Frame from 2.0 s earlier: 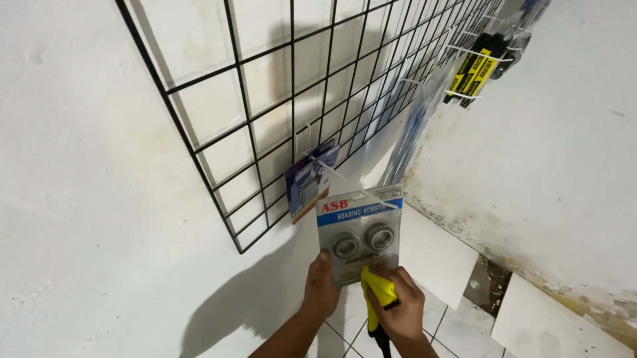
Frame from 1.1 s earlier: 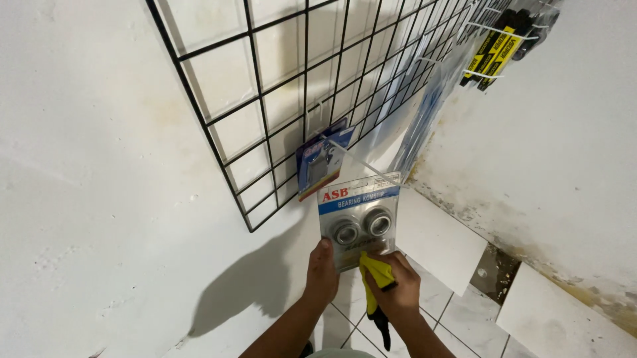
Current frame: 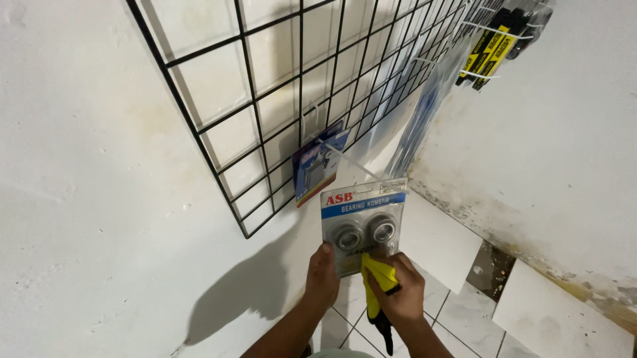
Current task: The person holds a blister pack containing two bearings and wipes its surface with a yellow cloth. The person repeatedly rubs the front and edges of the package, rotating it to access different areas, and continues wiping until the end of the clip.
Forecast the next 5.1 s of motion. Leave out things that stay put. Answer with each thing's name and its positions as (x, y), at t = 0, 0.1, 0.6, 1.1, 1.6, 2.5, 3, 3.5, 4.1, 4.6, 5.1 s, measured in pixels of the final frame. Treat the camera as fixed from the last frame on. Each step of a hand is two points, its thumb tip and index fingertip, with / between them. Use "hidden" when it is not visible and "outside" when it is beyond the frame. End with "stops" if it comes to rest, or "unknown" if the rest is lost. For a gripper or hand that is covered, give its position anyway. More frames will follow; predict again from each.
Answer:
ASB bearing blister pack: (363, 228) (360, 227) (357, 238) (375, 261) (381, 262) (362, 265) (362, 241) (370, 224) (367, 223) (367, 230) (381, 244)
yellow and black cloth: (378, 287) (378, 291) (419, 285) (383, 301) (387, 302) (405, 305) (401, 281) (396, 259) (406, 259) (434, 293) (432, 263)
left hand: (326, 247)/(345, 244) (324, 247)/(344, 243) (319, 252)/(341, 251) (337, 271)/(358, 274) (342, 273)/(365, 281) (329, 291)/(334, 281) (334, 264)/(345, 261) (340, 255)/(337, 239) (350, 242)/(350, 238) (359, 253)/(349, 250) (365, 268)/(359, 269)
right hand: (369, 277)/(374, 262) (368, 281)/(374, 269) (409, 285)/(408, 260) (372, 307)/(360, 286) (372, 309)/(361, 289) (402, 314)/(385, 289) (391, 280)/(380, 273) (382, 259)/(376, 253) (396, 257)/(387, 251) (423, 268)/(426, 258) (423, 237)/(431, 234)

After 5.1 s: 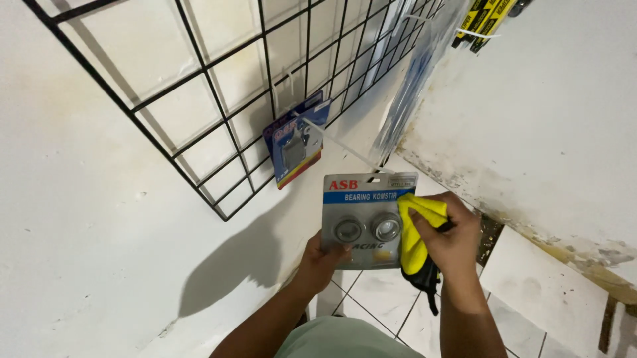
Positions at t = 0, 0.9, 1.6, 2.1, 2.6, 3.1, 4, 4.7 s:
ASB bearing blister pack: (368, 221) (348, 215) (360, 235) (363, 210) (367, 212) (360, 217) (350, 217) (356, 220)
yellow and black cloth: (420, 239) (403, 261) (423, 232) (416, 248) (401, 256) (401, 259) (396, 247) (395, 252)
left hand: (353, 245)/(346, 246) (332, 245)/(333, 235) (313, 235)/(331, 220) (348, 253)/(327, 213) (346, 251)/(335, 225) (339, 257)/(326, 225) (327, 256)/(316, 221) (333, 254)/(328, 224)
right hand: (412, 212)/(420, 209) (399, 241)/(403, 227) (420, 207)/(423, 199) (433, 227)/(437, 219) (399, 244)/(406, 231) (397, 247)/(403, 231) (390, 235)/(394, 214) (393, 253)/(382, 223)

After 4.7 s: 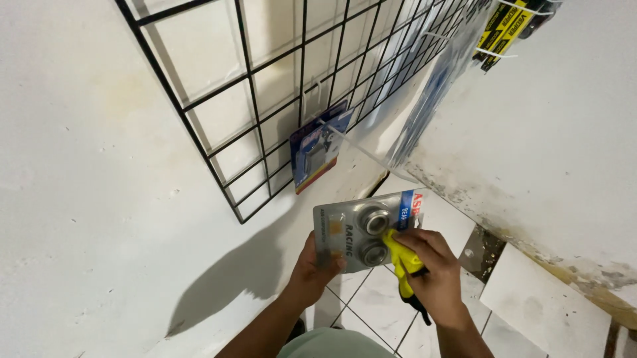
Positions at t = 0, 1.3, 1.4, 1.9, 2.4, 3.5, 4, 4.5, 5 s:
ASB bearing blister pack: (367, 232) (380, 234) (381, 234) (384, 236) (383, 237) (370, 248) (381, 246) (381, 246) (396, 236)
yellow and black cloth: (406, 266) (409, 267) (410, 265) (405, 266) (420, 265) (407, 277) (419, 262) (419, 258) (446, 239)
left hand: (343, 263)/(339, 234) (354, 263)/(352, 233) (355, 262)/(352, 231) (358, 267)/(356, 233) (357, 263)/(355, 235) (341, 280)/(340, 248) (348, 275)/(350, 240) (351, 269)/(354, 238) (370, 254)/(377, 223)
right hand: (403, 266)/(395, 236) (395, 263)/(397, 249) (395, 264)/(397, 248) (392, 267)/(391, 252) (407, 265)/(405, 251) (393, 277)/(397, 258) (415, 245)/(425, 229) (418, 239)/(429, 227) (442, 223)/(441, 212)

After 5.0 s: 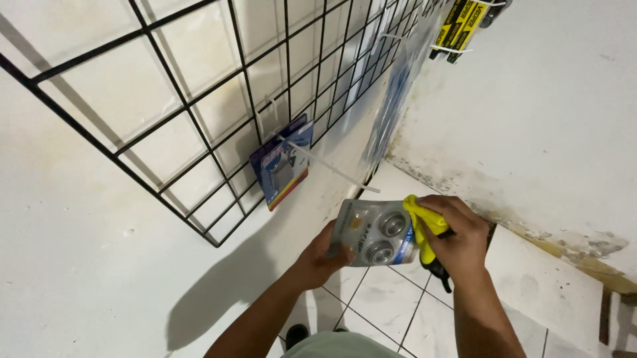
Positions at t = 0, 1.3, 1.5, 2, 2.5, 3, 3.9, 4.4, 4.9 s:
ASB bearing blister pack: (379, 234) (395, 228) (400, 242) (390, 245) (385, 246) (378, 251) (373, 243) (366, 236) (350, 218)
yellow and black cloth: (427, 231) (432, 213) (395, 218) (401, 221) (409, 224) (413, 230) (444, 244) (425, 237) (406, 264)
left hand: (356, 255)/(360, 223) (364, 249)/(367, 213) (374, 256)/(381, 221) (362, 262)/(368, 231) (352, 261)/(358, 224) (345, 264)/(350, 226) (337, 265)/(337, 234) (339, 270)/(332, 235) (320, 250)/(312, 211)
right hand: (421, 215)/(419, 205) (430, 216)/(406, 192) (404, 220)/(373, 203) (409, 225)/(376, 207) (417, 235)/(386, 208) (421, 240)/(390, 216) (437, 248)/(427, 220) (422, 243)/(413, 214) (406, 263)/(391, 241)

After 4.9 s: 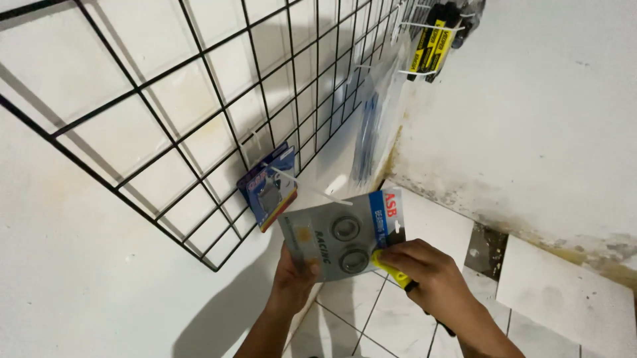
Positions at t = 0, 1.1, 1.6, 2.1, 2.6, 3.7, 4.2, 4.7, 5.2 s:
ASB bearing blister pack: (344, 236) (366, 255) (355, 248) (363, 240) (369, 240) (377, 232) (371, 211) (392, 213) (393, 218)
yellow and black cloth: (400, 273) (414, 258) (420, 266) (429, 269) (431, 260) (435, 245) (423, 255) (400, 259) (395, 260)
left hand: (318, 271)/(307, 233) (343, 291)/(336, 259) (333, 288)/(321, 253) (340, 279)/(329, 241) (344, 276)/(337, 243) (352, 264)/(355, 229) (357, 242)/(354, 215) (350, 228)/(364, 229) (361, 237)/(368, 223)
right hand: (401, 272)/(381, 253) (406, 240)/(409, 219) (413, 247)/(416, 228) (422, 248)/(425, 229) (425, 240)/(428, 220) (426, 220)/(425, 206) (415, 241)/(416, 221) (387, 264)/(371, 245) (378, 269)/(359, 253)

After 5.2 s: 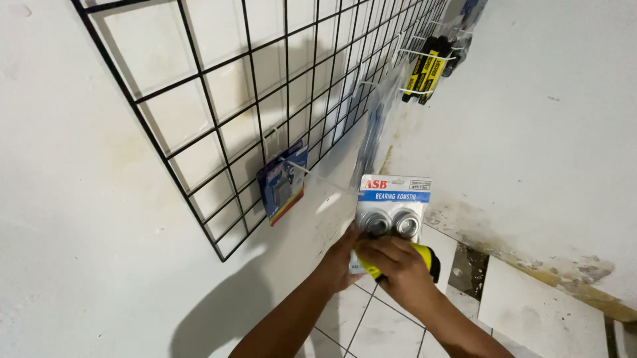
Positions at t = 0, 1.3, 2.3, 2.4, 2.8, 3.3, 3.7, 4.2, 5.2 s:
ASB bearing blister pack: (391, 225) (375, 213) (369, 226) (374, 236) (373, 241) (369, 240) (366, 239) (372, 244) (367, 244)
yellow and black cloth: (392, 261) (393, 273) (423, 284) (428, 276) (423, 285) (416, 296) (421, 281) (422, 256) (410, 235)
left hand: (359, 239)/(367, 227) (334, 221)/(358, 222) (331, 232)/(351, 231) (336, 238)/(353, 236) (333, 241)/(352, 239) (328, 242)/(349, 236) (323, 240)/(344, 239) (327, 243)/(344, 247) (324, 242)/(341, 244)
right hand: (375, 268)/(359, 251) (369, 292)/(356, 276) (415, 265)/(418, 247) (422, 254)/(425, 237) (417, 263)/(420, 248) (409, 279)/(410, 263) (414, 264)/(415, 246) (418, 259)/(410, 225) (408, 244)/(383, 225)

